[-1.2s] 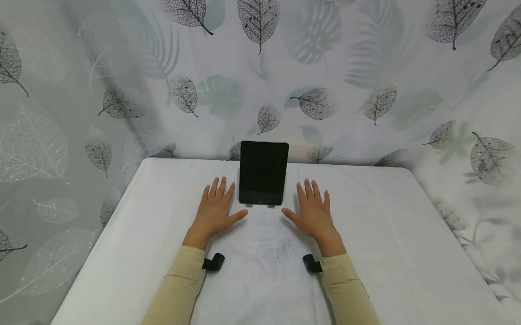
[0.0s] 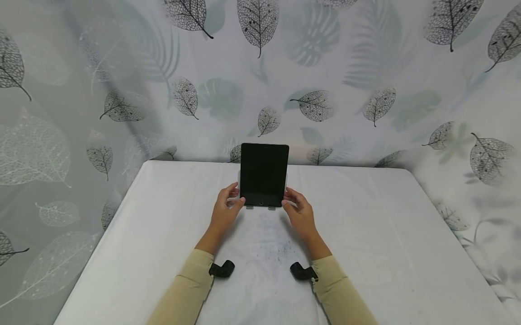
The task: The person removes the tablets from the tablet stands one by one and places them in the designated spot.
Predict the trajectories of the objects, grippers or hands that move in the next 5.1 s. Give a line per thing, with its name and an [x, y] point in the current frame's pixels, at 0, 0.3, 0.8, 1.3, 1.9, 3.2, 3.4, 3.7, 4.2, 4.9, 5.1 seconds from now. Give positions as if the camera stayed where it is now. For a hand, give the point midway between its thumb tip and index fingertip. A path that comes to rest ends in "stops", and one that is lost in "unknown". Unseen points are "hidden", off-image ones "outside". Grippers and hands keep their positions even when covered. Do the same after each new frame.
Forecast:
black tablet: [264, 174] [264, 175] [264, 175] [264, 175] [265, 174] [239, 174] [230, 176] [225, 177] [216, 181] [212, 190] [213, 192]
left hand: [243, 190] [245, 192] [245, 192] [245, 193] [246, 194] [220, 193] [211, 192] [204, 191] [194, 192] [193, 197] [193, 198]
right hand: [287, 195] [285, 196] [284, 196] [283, 199] [286, 200] [262, 198] [254, 199] [248, 200] [239, 203] [234, 207] [234, 207]

